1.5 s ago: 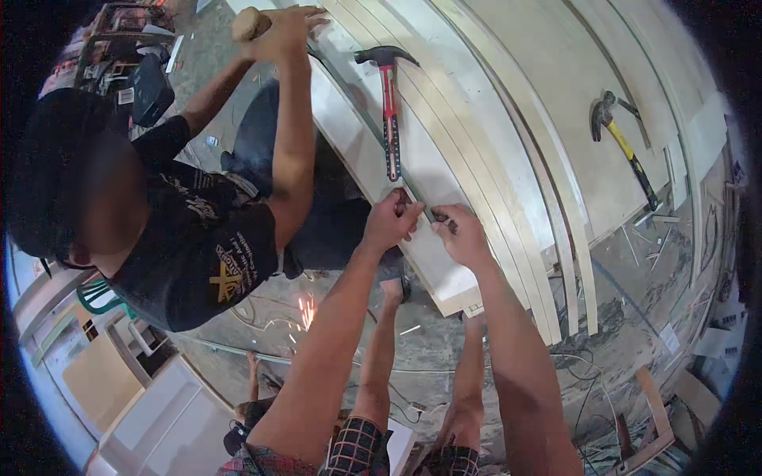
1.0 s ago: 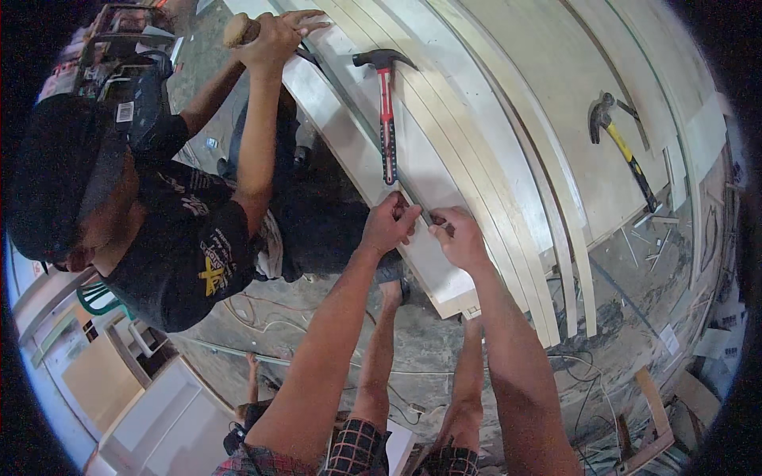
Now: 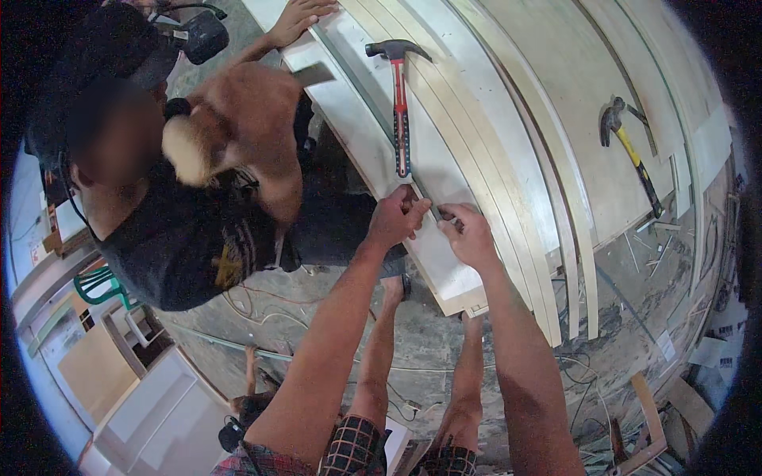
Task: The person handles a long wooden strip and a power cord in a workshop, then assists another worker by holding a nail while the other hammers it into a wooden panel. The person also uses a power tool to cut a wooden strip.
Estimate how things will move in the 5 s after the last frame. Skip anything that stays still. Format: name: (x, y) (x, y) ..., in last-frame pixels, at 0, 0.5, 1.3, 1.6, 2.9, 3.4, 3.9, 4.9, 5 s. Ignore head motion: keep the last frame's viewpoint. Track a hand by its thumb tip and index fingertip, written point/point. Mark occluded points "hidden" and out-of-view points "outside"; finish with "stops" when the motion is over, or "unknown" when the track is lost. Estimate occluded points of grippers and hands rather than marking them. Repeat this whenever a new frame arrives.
long grey metal strip: (355, 88) (359, 91) (366, 93) (368, 93) (359, 93) (363, 98) (372, 107) (360, 93) (360, 93)
left hand: (428, 203)/(418, 201) (427, 203)/(416, 205) (425, 201)/(414, 205) (425, 201)/(414, 205) (426, 202)/(414, 206) (426, 200)/(415, 205) (426, 200)/(414, 200) (386, 287)/(383, 281) (381, 290)/(378, 284)

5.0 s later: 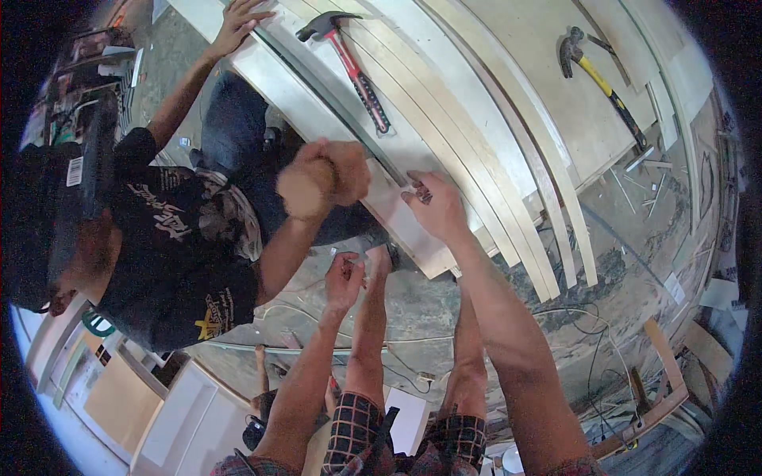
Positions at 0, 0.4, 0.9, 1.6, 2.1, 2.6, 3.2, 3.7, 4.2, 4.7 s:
left hand: (361, 262)/(357, 257) (369, 267)/(368, 262) (366, 271)/(363, 268) (369, 278)/(367, 278) (364, 309)/(362, 310) (399, 338)/(392, 333) (382, 388)/(383, 383) (341, 394)/(346, 389) (354, 398)/(359, 393) (353, 395)/(358, 391)
right hand: (408, 195)/(412, 174) (422, 204)/(421, 185) (432, 210)/(429, 194) (445, 233)/(441, 223) (457, 272)/(456, 265) (522, 329)/(521, 323) (554, 359)/(554, 351) (549, 377)/(549, 369) (544, 403)/(545, 392) (550, 387)/(547, 382)

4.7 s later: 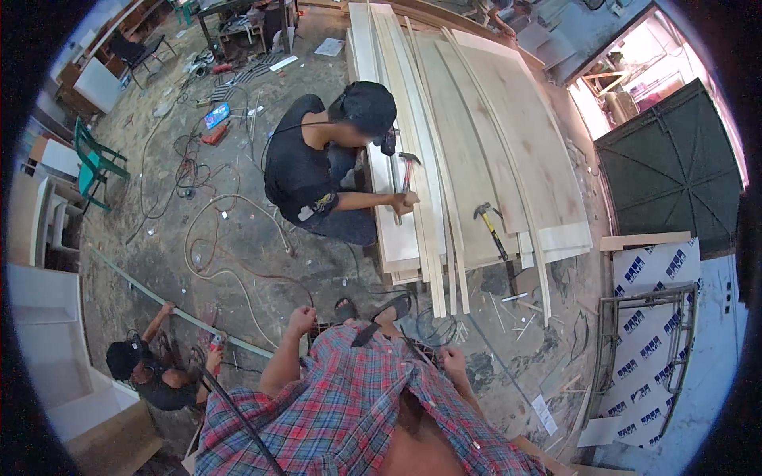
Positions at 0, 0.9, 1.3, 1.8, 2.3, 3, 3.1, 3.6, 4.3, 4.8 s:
left hand: (314, 309)/(313, 314) (315, 310)/(314, 317) (314, 309)/(313, 313) (310, 305)/(309, 308) (312, 302)/(310, 306) (311, 297)/(309, 301) (312, 297)/(309, 301) (308, 299)/(306, 303) (309, 305)/(306, 310) (333, 301)/(331, 305)
right hand: (442, 349)/(439, 351) (442, 351)/(441, 352) (439, 352)/(438, 351) (435, 352)/(434, 350) (435, 352)/(434, 351) (433, 352)/(433, 350) (433, 352)/(433, 351) (429, 351)/(429, 350) (430, 351)/(429, 350) (451, 336)/(450, 339)

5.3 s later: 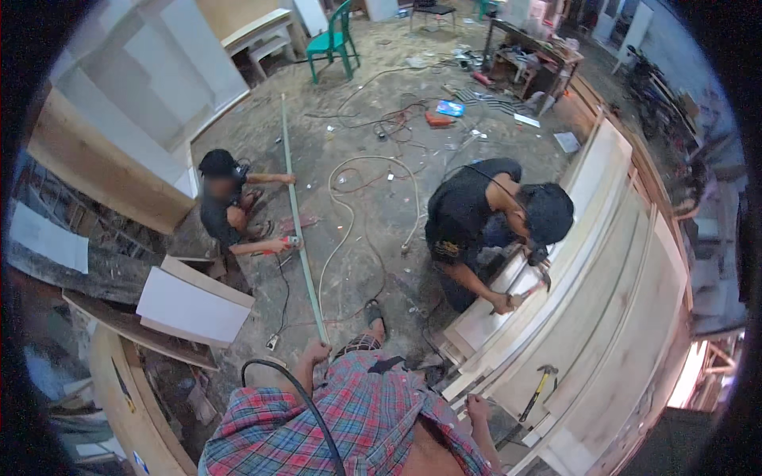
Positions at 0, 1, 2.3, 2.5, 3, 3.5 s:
left hand: (335, 346)/(329, 348) (312, 282)/(309, 286) (377, 78)/(377, 83) (382, 65)/(383, 70) (385, 36)/(386, 40) (373, 45)/(372, 47)
right hand: (470, 396)/(468, 400) (419, 234)/(420, 236) (440, 104)/(443, 112) (436, 112)/(438, 119) (437, 28)/(438, 31) (437, 59)/(438, 63)

